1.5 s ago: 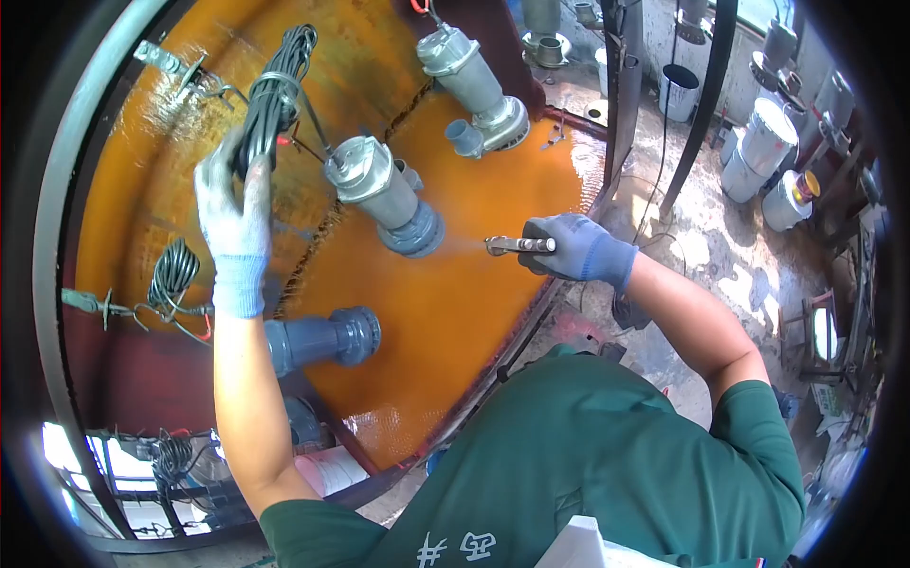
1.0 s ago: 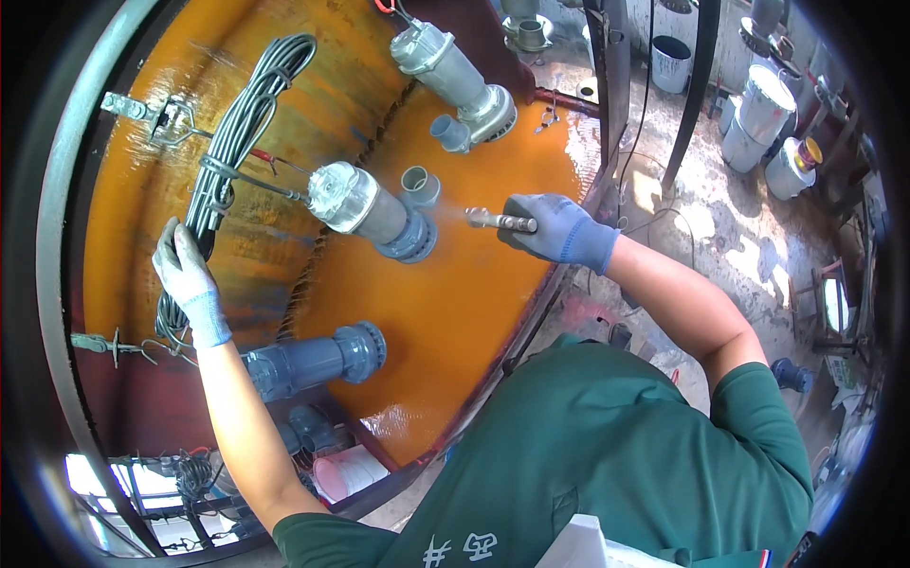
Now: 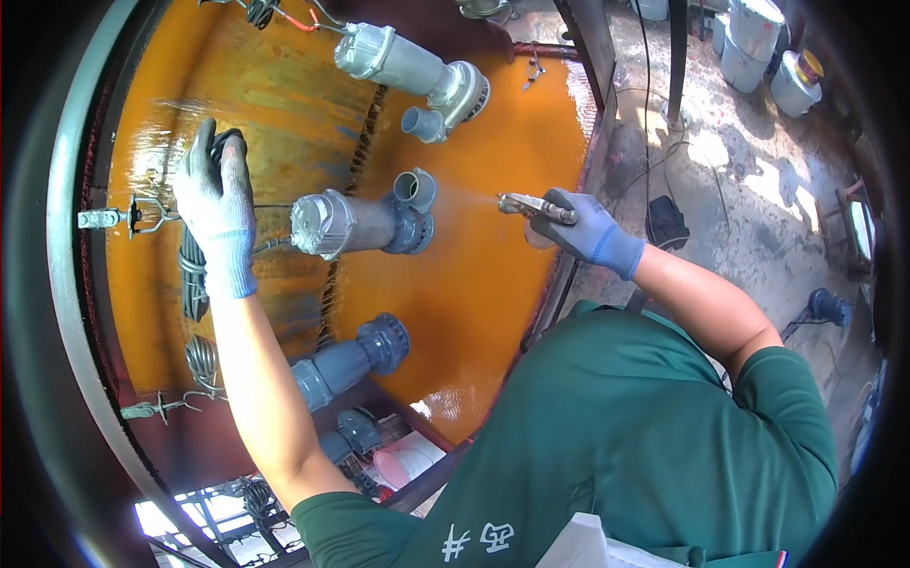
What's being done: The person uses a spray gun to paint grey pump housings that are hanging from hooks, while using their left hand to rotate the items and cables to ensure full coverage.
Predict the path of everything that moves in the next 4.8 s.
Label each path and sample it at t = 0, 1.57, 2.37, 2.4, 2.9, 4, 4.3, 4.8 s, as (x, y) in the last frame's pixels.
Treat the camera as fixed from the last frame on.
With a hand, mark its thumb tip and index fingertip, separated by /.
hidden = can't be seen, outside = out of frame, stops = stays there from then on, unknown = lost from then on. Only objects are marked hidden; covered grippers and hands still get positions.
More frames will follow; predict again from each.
metal spray gun: (535, 209) (507, 195) (508, 236) (516, 236) (596, 225) (392, 187) (357, 193) (387, 147)
grey pump housing: (363, 224) (370, 216) (371, 220) (371, 218) (319, 256) (310, 284) (313, 280) (340, 241)
coiled black power cable: (203, 234) (199, 246) (200, 226) (202, 226) (201, 287) (203, 312) (201, 315) (238, 211)
left hand: (232, 142)/(212, 121) (197, 310)/(174, 310) (204, 288)/(192, 288) (207, 287)/(193, 286) (194, 316)/(163, 313) (196, 222)/(196, 227) (198, 223)/(196, 230) (199, 243)/(194, 224)
right hand: (538, 225)/(547, 221) (520, 200)/(529, 191) (518, 239)/(516, 226) (530, 240)/(527, 227) (603, 233)/(604, 229) (416, 193)/(377, 166) (368, 198)/(353, 170) (399, 165)/(403, 143)

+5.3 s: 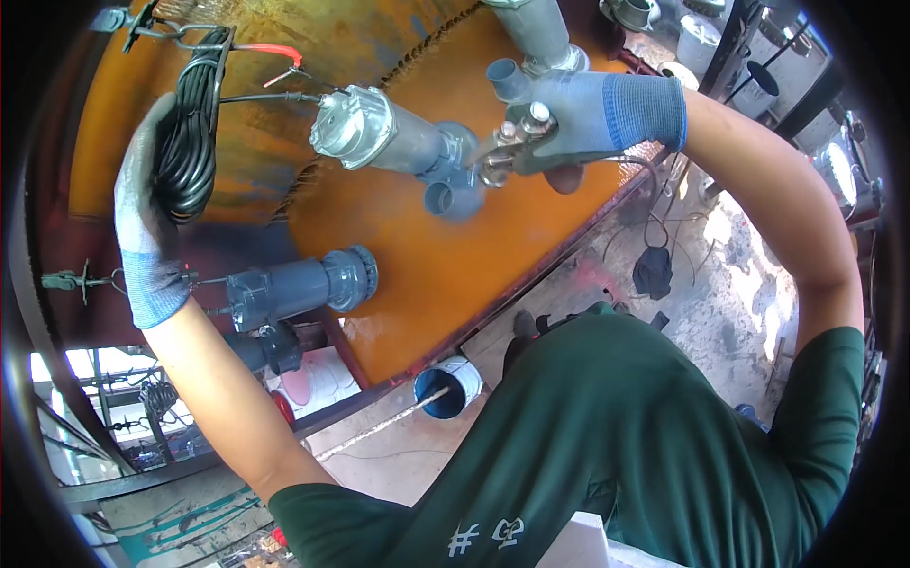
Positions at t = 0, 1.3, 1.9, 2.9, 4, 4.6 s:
metal spray gun: (516, 142) (571, 141) (576, 202) (556, 186) (551, 185) (466, 98)
grey pump housing: (398, 142) (410, 133) (404, 155) (443, 137) (410, 153) (403, 149)
coiled black power cable: (193, 128) (212, 61) (234, 33) (279, 7) (238, 59) (240, 57)
left hand: (138, 132)/(171, 97) (187, 125)/(175, 108) (185, 101)/(184, 96) (246, 7)/outside (173, 165)/(163, 146) (173, 179)/(163, 161)
right hand: (536, 165)/(546, 156) (577, 159)/(586, 140) (586, 224)/(597, 204) (563, 201)/(570, 194) (557, 198)/(566, 189) (471, 112)/(484, 96)

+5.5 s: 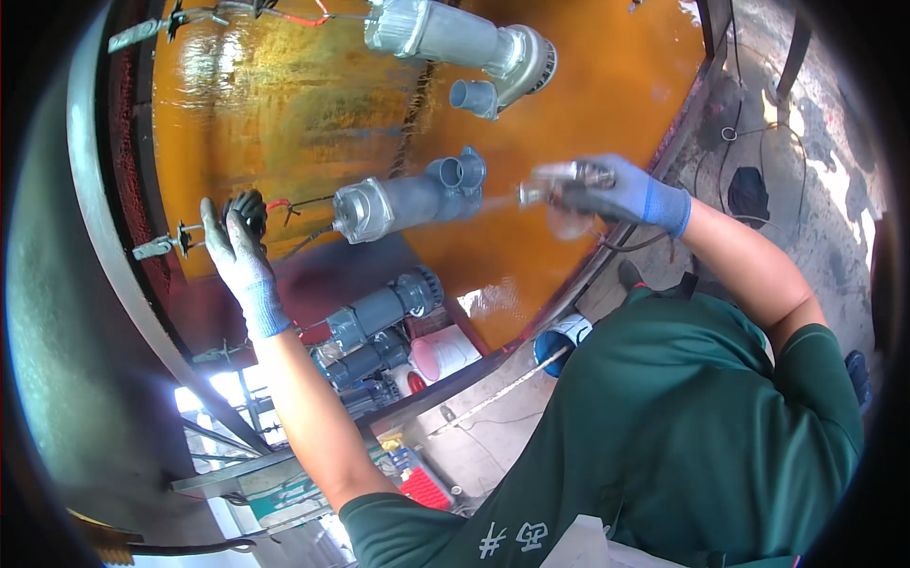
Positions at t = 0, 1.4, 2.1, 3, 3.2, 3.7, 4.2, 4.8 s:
metal spray gun: (563, 182) (566, 230) (553, 219) (558, 200) (561, 188) (519, 247) (546, 222) (555, 210)
grey pump housing: (407, 202) (407, 206) (407, 210) (407, 208) (406, 210) (406, 213) (401, 219) (405, 222)
coiled black power cable: (247, 216) (255, 267) (252, 273) (250, 246) (247, 241) (245, 234) (237, 232) (245, 221)
left hand: (230, 213)/(214, 197) (240, 265)/(225, 252) (253, 310)/(242, 301) (261, 304)/(248, 307) (259, 303)/(245, 307) (257, 297)/(243, 299) (251, 295)/(239, 295) (259, 282)/(239, 278)
right hand: (567, 200)/(558, 193) (573, 229)/(579, 219) (560, 236)/(567, 224) (562, 205)/(564, 205) (559, 201)/(561, 204) (525, 267)/(532, 251) (548, 242)/(556, 233) (556, 231)/(564, 224)

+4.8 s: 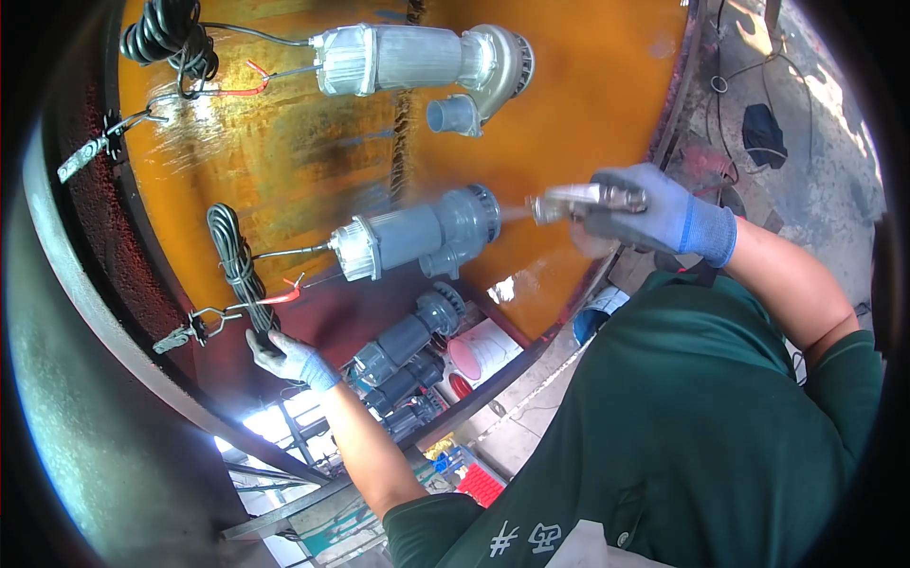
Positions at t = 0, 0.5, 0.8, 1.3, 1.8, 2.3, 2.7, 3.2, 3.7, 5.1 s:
metal spray gun: (584, 202) (560, 202) (544, 208) (569, 193) (589, 206) (596, 212) (598, 201) (577, 189) (570, 222) (589, 232)
grey pump housing: (414, 234) (415, 240) (415, 237) (423, 234) (428, 237) (440, 226) (438, 221) (428, 227) (431, 222) (422, 231)
coiled black power cable: (242, 273) (236, 261) (236, 256) (238, 267) (245, 278) (246, 278) (252, 287) (251, 288) (250, 285) (254, 293)
left hand: (271, 333)/(249, 333) (214, 230)/(201, 222) (218, 232)/(209, 220) (219, 259)/(206, 247) (228, 277)/(214, 264) (234, 312)/(217, 301) (252, 350)/(237, 333) (260, 373)/(248, 359) (259, 371)/(250, 360) (274, 387)/(265, 377)
right hand: (590, 229)/(597, 216) (563, 225)/(570, 209) (547, 237)/(553, 212) (574, 220)/(581, 214) (595, 225)/(601, 217) (600, 226)/(606, 218) (606, 221)/(608, 210) (585, 209)/(587, 196) (581, 239)/(589, 231) (604, 245)/(607, 225)

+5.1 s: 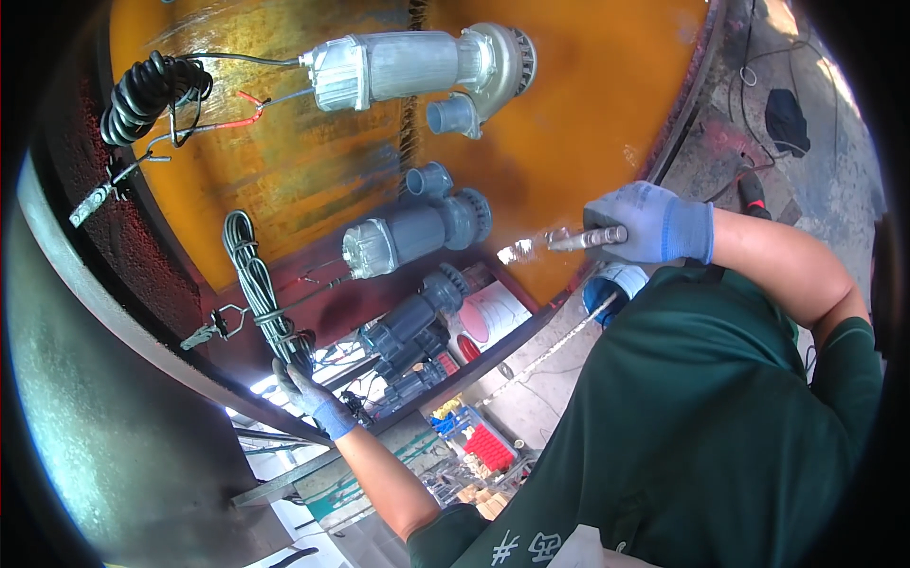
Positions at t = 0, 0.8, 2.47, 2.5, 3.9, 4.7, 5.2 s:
metal spray gun: (583, 239) (578, 244) (327, 283) (316, 277) (261, 252) (292, 274) (292, 255)
grey pump housing: (417, 231) (414, 232) (346, 330) (348, 329) (350, 344) stops
coiled black power cable: (262, 293) (269, 305) (270, 387) (271, 385) (270, 375) stops
left hand: (286, 367)/(278, 357) (286, 355)/(272, 356) (303, 366)/(293, 360) (304, 368)/(294, 363) (641, 346)/(639, 344) (651, 348)/(648, 348) (539, 344)/(531, 342)
right hand: (597, 253)/(603, 232) (593, 264)/(591, 238) (328, 298)/(331, 274) (325, 296)/(327, 272) (269, 270)/(269, 239) (308, 289)/(298, 268) (309, 278)/(305, 244)

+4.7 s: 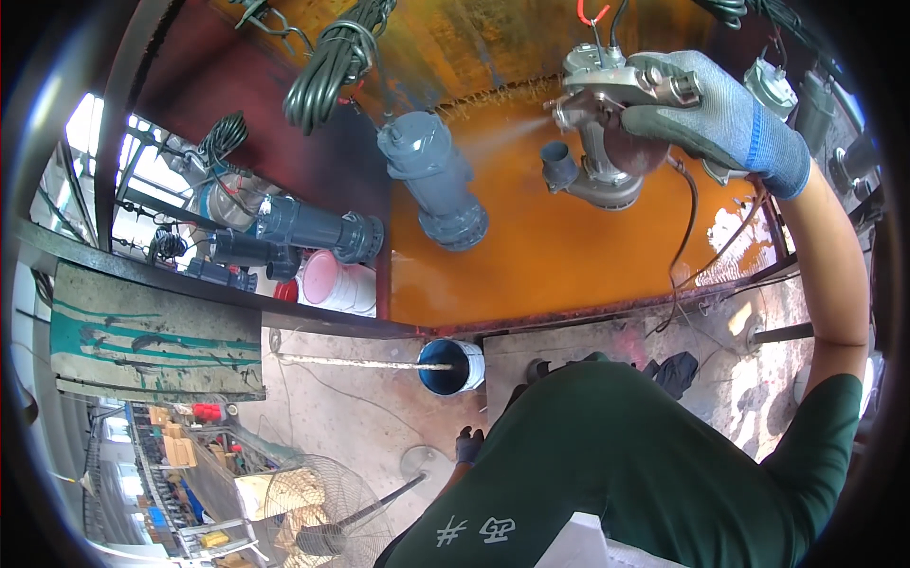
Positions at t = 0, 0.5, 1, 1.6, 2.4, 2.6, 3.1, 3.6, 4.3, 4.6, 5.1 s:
metal spray gun: (620, 97) (645, 101) (628, 175) (538, 112) (552, 108) (539, 68) (485, 66) (470, 136) (523, 59) (509, 97) (522, 173)
grey pump housing: (432, 180) (432, 180) (442, 170) (418, 177) (398, 178) (389, 179) (383, 185) (374, 183) (399, 180) (409, 179) (398, 187)
coiled black power cable: (336, 60) (336, 60) (329, 63) (313, 74) (293, 92) (281, 99) (262, 128) (248, 136) (270, 86) (286, 70) (270, 87)
left hand: (479, 431)/(469, 429) (412, 354)/(399, 346) (214, 160)/(206, 162) (225, 150)/(215, 145) (210, 141)/(215, 152) (207, 130)/(203, 126) (245, 118)/(266, 102) (241, 131)/(250, 122) (221, 138)/(225, 130) (232, 125)/(235, 119) (232, 140)/(234, 131)
right hand: (630, 125)/(604, 95) (649, 130)/(636, 108) (636, 205)/(616, 191) (548, 173)/(560, 146) (556, 137)/(558, 141) (534, 87)/(543, 101) (482, 97)/(484, 73) (479, 178)/(486, 163) (522, 96)/(499, 79) (508, 131)/(517, 110) (533, 200)/(504, 169)

